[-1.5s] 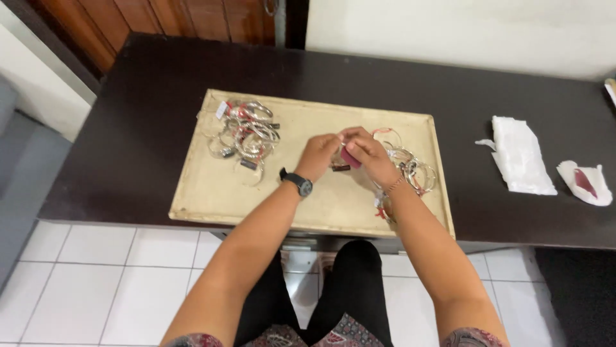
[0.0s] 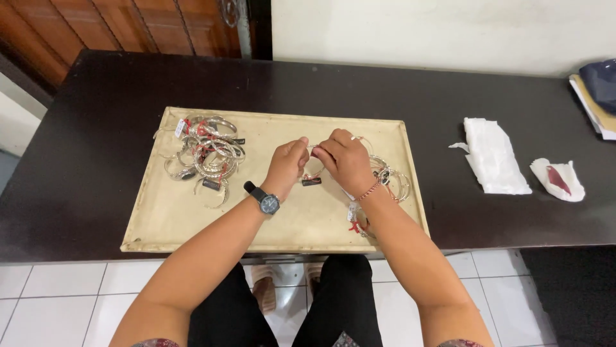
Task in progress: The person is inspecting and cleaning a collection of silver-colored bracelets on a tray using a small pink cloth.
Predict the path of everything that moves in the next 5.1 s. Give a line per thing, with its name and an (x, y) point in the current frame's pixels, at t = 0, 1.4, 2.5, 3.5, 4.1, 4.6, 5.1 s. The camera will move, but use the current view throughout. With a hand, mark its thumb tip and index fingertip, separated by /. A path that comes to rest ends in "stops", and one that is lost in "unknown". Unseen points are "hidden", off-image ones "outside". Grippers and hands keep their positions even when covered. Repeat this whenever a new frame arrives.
small pink cloth: (321, 154) (320, 159) (319, 162) (316, 161) (317, 160) (317, 160) (313, 169)
left hand: (306, 138)/(302, 160) (300, 137)/(299, 154) (297, 131)/(298, 147) (302, 136)/(304, 149) (301, 133)/(298, 150) (298, 133)/(295, 147) (309, 148)/(310, 162)
right hand: (315, 149)/(320, 152) (322, 146)/(324, 166) (319, 152)/(323, 172) (316, 152)/(317, 167) (316, 151)/(319, 168) (317, 149)/(318, 168) (309, 158)/(314, 170)

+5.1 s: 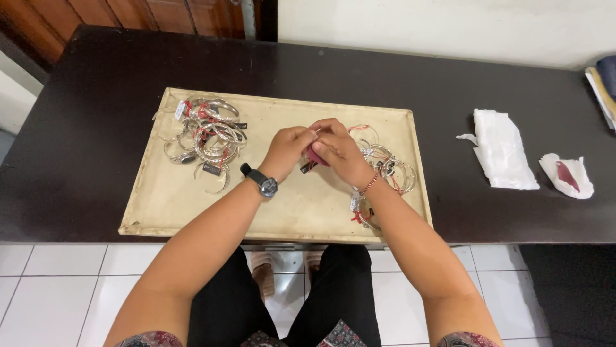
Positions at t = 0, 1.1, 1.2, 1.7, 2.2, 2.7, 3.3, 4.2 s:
silver bracelet with tag: (313, 144) (314, 143) (314, 146) (315, 145) (317, 141) (319, 146) (326, 134) (321, 147)
small pink cloth: (317, 154) (326, 150) (325, 154) (325, 156) (332, 147) (333, 147) (344, 134) (337, 146)
left hand: (314, 133)/(313, 147) (313, 127)/(305, 148) (316, 133)/(310, 154) (317, 140)/(314, 154) (303, 120)/(301, 140) (313, 128)/(319, 139) (309, 121)/(315, 140) (314, 131)/(316, 147)
right hand: (313, 143)/(318, 155) (322, 137)/(323, 157) (321, 139)/(325, 160) (318, 144)/(324, 161) (331, 132)/(327, 151) (328, 133)/(333, 155) (348, 117)/(338, 138) (334, 134)/(334, 153)

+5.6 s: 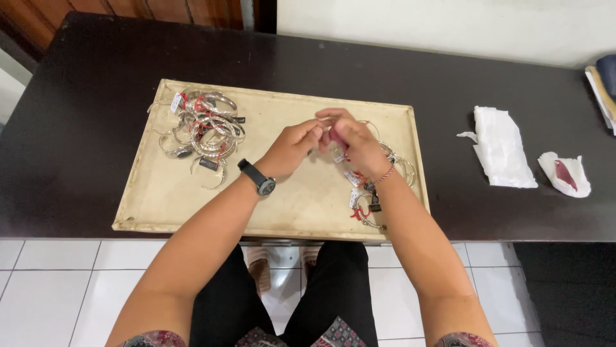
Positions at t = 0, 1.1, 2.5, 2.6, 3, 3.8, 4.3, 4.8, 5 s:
small pink cloth: (336, 136) (332, 137) (344, 132) (339, 134) (343, 135) (330, 142) (327, 146) (327, 141) (334, 140)
left hand: (322, 129)/(331, 138) (319, 130)/(324, 145) (314, 117)/(319, 134) (315, 122)/(319, 136) (314, 118)/(318, 135) (320, 124)/(324, 139) (323, 128)/(326, 140) (318, 125)/(323, 134) (311, 114)/(310, 129)
right hand: (341, 122)/(323, 114) (331, 127)/(328, 143) (343, 118)/(333, 135) (338, 122)/(329, 137) (340, 117)/(321, 123) (327, 130)/(318, 143) (321, 131)/(327, 153) (319, 130)/(315, 149) (328, 122)/(323, 146)

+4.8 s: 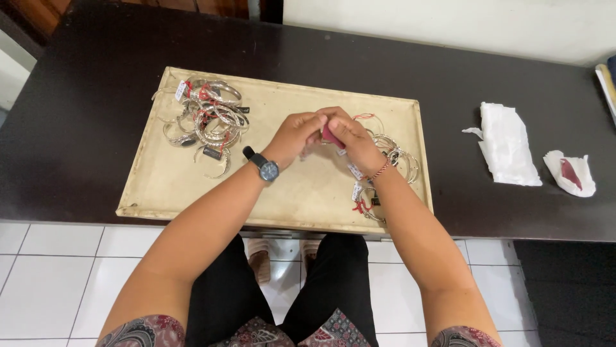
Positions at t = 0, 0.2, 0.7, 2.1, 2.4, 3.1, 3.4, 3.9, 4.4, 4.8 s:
silver bracelet with tag: (322, 131) (322, 127) (323, 127) (320, 131) (322, 128) (315, 130) (318, 131) (321, 133) (334, 124) (325, 132)
small pink cloth: (331, 135) (338, 134) (332, 136) (328, 137) (334, 134) (326, 136) (328, 132) (329, 118) (339, 115) (335, 117)
left hand: (322, 119)/(327, 128) (315, 108)/(314, 123) (319, 112)/(319, 134) (321, 114)/(323, 123) (315, 109)/(317, 129) (318, 110)/(322, 120) (316, 110)/(316, 128) (317, 109)/(320, 125) (337, 121)/(330, 112) (330, 119)/(325, 116)
right hand: (323, 123)/(318, 143) (333, 116)/(327, 139) (331, 121)/(329, 139) (326, 123)/(320, 139) (334, 120)/(327, 134) (326, 123)/(323, 138) (329, 119)/(329, 135) (329, 116)/(330, 115) (340, 111)/(335, 108) (332, 119)/(334, 112)

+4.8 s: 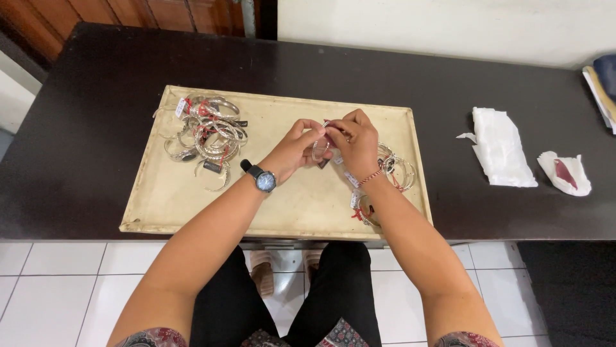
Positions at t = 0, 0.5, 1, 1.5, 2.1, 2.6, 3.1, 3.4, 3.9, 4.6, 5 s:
silver bracelet with tag: (321, 143) (323, 140) (320, 155) (320, 144) (320, 152) (317, 159) (318, 152) (317, 161) (324, 146) (325, 147) (323, 154)
small pink cloth: (330, 128) (331, 132) (330, 134) (329, 136) (334, 135) (331, 139) (324, 144) (330, 142) (329, 140) (331, 138) (334, 135)
left hand: (325, 130)/(320, 127) (329, 130)/(321, 124) (325, 127)/(328, 139) (325, 130)/(323, 123) (327, 132)/(327, 125) (326, 130)/(333, 140) (321, 125)/(326, 130) (326, 132)/(334, 150) (324, 126)/(333, 115) (322, 127)/(331, 113) (325, 132)/(330, 125)
right hand: (327, 130)/(329, 124) (329, 128)/(333, 126) (323, 133)/(325, 132) (324, 135)/(331, 134) (323, 135)/(328, 132) (321, 136)/(326, 136) (320, 138)/(325, 141) (323, 138)/(324, 140) (326, 132)/(329, 135) (329, 131)/(335, 129) (329, 132)/(333, 129)

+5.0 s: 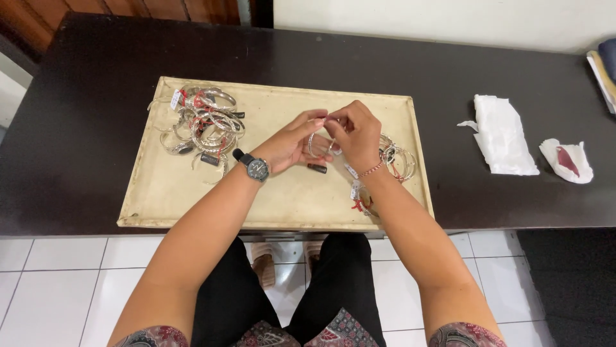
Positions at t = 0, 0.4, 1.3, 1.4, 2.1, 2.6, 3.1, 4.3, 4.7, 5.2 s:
silver bracelet with tag: (321, 144) (319, 145) (318, 143) (321, 135) (319, 138) (319, 139) (320, 147) (318, 147) (326, 132) (320, 143)
small pink cloth: (332, 123) (329, 127) (327, 128) (326, 129) (324, 134) (326, 126) (330, 127) (329, 127) (324, 122) (320, 122)
left hand: (323, 120)/(328, 113) (323, 123)/(327, 122) (325, 124)/(328, 114) (330, 129)/(328, 108) (322, 121)/(325, 110) (326, 122)/(328, 114) (330, 126)/(330, 123) (324, 119)/(330, 126) (330, 136)/(326, 111) (329, 127)/(327, 122)

